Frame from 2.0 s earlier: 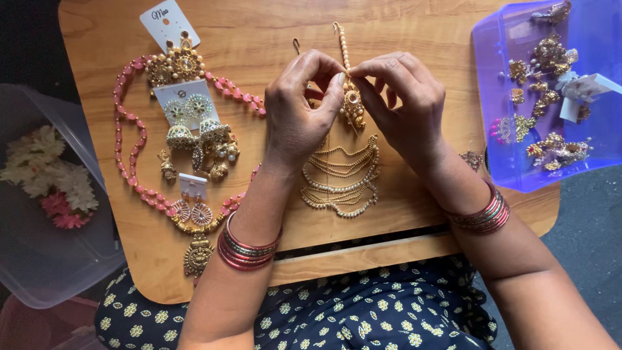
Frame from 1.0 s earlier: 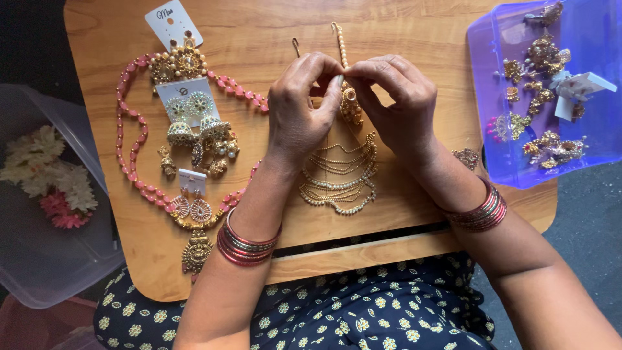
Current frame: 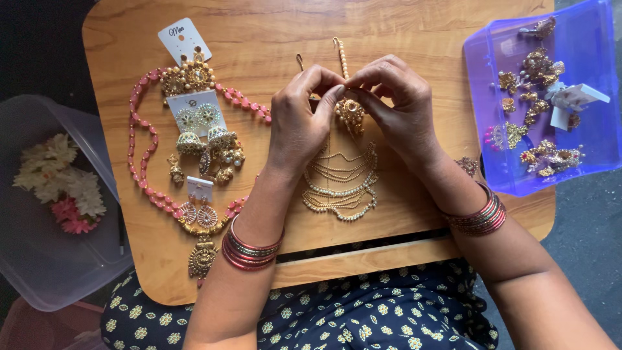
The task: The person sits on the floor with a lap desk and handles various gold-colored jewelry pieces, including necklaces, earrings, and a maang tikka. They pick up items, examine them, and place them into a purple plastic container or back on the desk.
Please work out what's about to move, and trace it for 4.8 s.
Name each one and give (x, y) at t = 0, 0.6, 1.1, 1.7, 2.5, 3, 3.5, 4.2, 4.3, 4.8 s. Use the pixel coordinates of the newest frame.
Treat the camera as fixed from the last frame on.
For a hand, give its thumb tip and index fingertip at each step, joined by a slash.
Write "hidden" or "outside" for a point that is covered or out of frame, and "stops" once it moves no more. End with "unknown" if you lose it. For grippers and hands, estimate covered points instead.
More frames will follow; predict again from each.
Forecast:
thin gold chain: (346, 87) (349, 90) (355, 83) (353, 83) (349, 85) (350, 87) (349, 87) (386, 97) (387, 95) (381, 91)
left hand: (342, 86)/(340, 86) (346, 88)/(341, 84) (351, 88)/(352, 83) (345, 91)/(351, 81) (345, 84)/(340, 79) (342, 87)/(340, 80) (342, 87)/(338, 80) (343, 76)/(333, 64) (345, 69)/(334, 59) (346, 69)/(338, 60)
right hand: (350, 91)/(350, 81) (354, 88)/(357, 85) (361, 81)/(362, 84) (359, 84)/(360, 91) (356, 90)/(358, 84) (357, 91)/(358, 82) (357, 88)/(357, 83) (393, 73)/(396, 71) (397, 75)/(401, 71) (394, 70)/(395, 64)

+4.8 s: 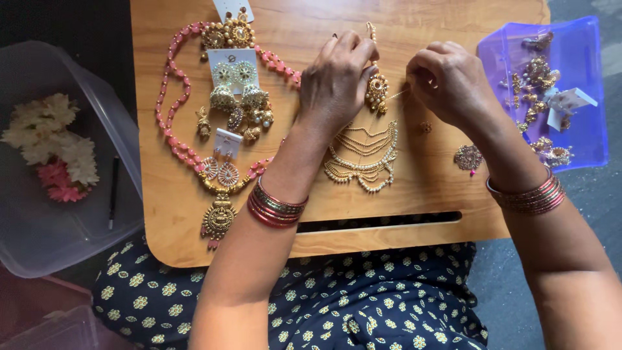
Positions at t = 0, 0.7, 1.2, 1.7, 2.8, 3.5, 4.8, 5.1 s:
thin gold chain: (399, 93) (399, 93) (398, 83) (397, 89) (397, 95) (392, 89) (390, 84) (392, 84)
left hand: (375, 67)/(370, 57) (377, 68)/(372, 59) (393, 77)/(386, 73) (388, 77)/(386, 72) (379, 59)/(374, 54) stops
right hand: (414, 76)/(416, 71) (408, 77)/(410, 72) (403, 79)/(400, 81) (399, 80)/(404, 79) (402, 76)/(403, 70) (392, 77)/(394, 78) (397, 79)/(397, 75) (391, 83)/(398, 76)

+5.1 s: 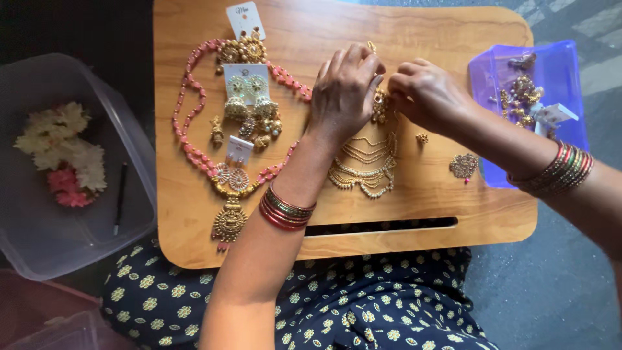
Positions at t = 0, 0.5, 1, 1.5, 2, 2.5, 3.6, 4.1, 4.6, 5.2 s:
thin gold chain: (392, 100) (392, 103) (393, 85) (393, 83) (389, 83) (392, 83) (392, 86) (389, 87) (387, 88) (402, 93)
left hand: (378, 76)/(376, 72) (377, 76)/(374, 72) (387, 82)/(385, 75) (389, 83)/(382, 77) (383, 82)/(378, 79) (387, 83)/(383, 79) (388, 84)/(383, 79) (385, 84)/(380, 81) (381, 84)/(377, 83) (389, 80)/(386, 72)
right hand: (391, 99)/(398, 93) (399, 96)/(399, 92) (396, 79)/(393, 76) (395, 81)/(399, 79) (393, 81)/(399, 80) (396, 82)/(399, 80) (396, 82)/(402, 81) (392, 83)/(398, 81) (390, 85)/(397, 84) (405, 77)/(407, 76)

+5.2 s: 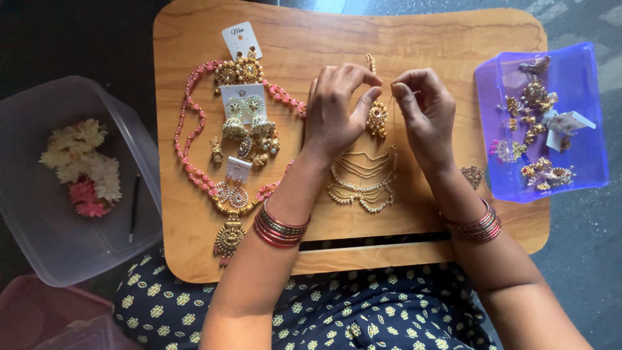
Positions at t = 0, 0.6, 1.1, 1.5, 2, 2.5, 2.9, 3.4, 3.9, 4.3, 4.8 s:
thin gold chain: (394, 103) (400, 107) (406, 133) (426, 175) (427, 159) (400, 119) (384, 102) (374, 193) (363, 201) (346, 209) (342, 217)
left hand: (378, 91)/(374, 83) (378, 105)/(384, 94) (360, 137)/(366, 113) (333, 193)/(336, 147) (234, 197)/(300, 131) (184, 183)/(246, 121) (262, 181)/(244, 118) (236, 212)/(263, 151) (257, 226)/(280, 152) (241, 241)/(273, 157) (281, 249)/(290, 157)
right hand: (395, 86)/(398, 85) (409, 90)/(409, 90) (455, 127)/(439, 117) (500, 168)/(485, 154) (531, 123)/(511, 125) (590, 81)/(535, 38) (476, 127)/(494, 61) (493, 164)/(439, 109) (479, 182)/(371, 146) (466, 173)/(355, 163) (424, 165)/(373, 142)

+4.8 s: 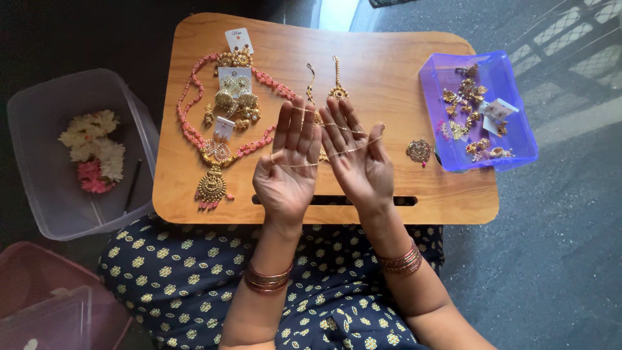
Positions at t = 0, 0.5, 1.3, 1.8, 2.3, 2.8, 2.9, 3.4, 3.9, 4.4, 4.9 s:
thin gold chain: (322, 151) (318, 147) (314, 136) (306, 132) (317, 135) (349, 138) (361, 131) (411, 84) (399, 87) (405, 90) (405, 90)
left hand: (277, 158)/(288, 103) (273, 159)/(280, 106) (259, 144)/(286, 97) (254, 142)/(287, 98) (273, 146)/(307, 109) (277, 144)/(311, 129) (284, 144)/(316, 136) (377, 109)/(381, 103) (386, 92)/(383, 80) (387, 116)/(402, 104) (391, 119)/(398, 108)
right hand: (380, 121)/(344, 101) (377, 133)/(355, 96) (377, 119)/(336, 106) (357, 127)/(334, 115) (337, 143)/(330, 143) (373, 119)/(366, 123) (387, 114)/(380, 120) (438, 54)/(433, 64) (404, 43)/(409, 37) (398, 131)/(398, 120) (422, 105)/(426, 99)

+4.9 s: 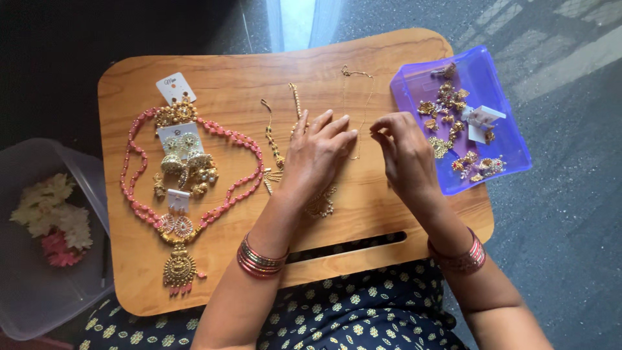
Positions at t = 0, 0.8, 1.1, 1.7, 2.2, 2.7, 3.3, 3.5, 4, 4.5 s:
small gold earring: (344, 156) (344, 156) (344, 156) (360, 159) (373, 161) (368, 147) (376, 161) (377, 163) (379, 166) (381, 171)
small gold earring: hidden hidden hidden hidden (411, 156) (393, 158) (391, 158) (389, 160) (384, 161) (382, 160)
left hand: (347, 147)/(353, 131) (347, 133)/(355, 120) (346, 135)/(358, 124) (371, 170)/(373, 168) (371, 163)/(369, 157) (363, 150)/(372, 139) (374, 164)/(373, 156) (376, 166)/(373, 161) (383, 168)/(384, 156) (379, 160)/(377, 153)
right hand: (376, 135)/(378, 128) (459, 120)/(459, 115) (443, 125)/(448, 118) (441, 123)/(447, 120) (420, 153)/(413, 150) (403, 159)/(399, 154) (402, 158)/(394, 145) (398, 159)/(395, 147) (385, 166)/(391, 159) (387, 166)/(388, 158)

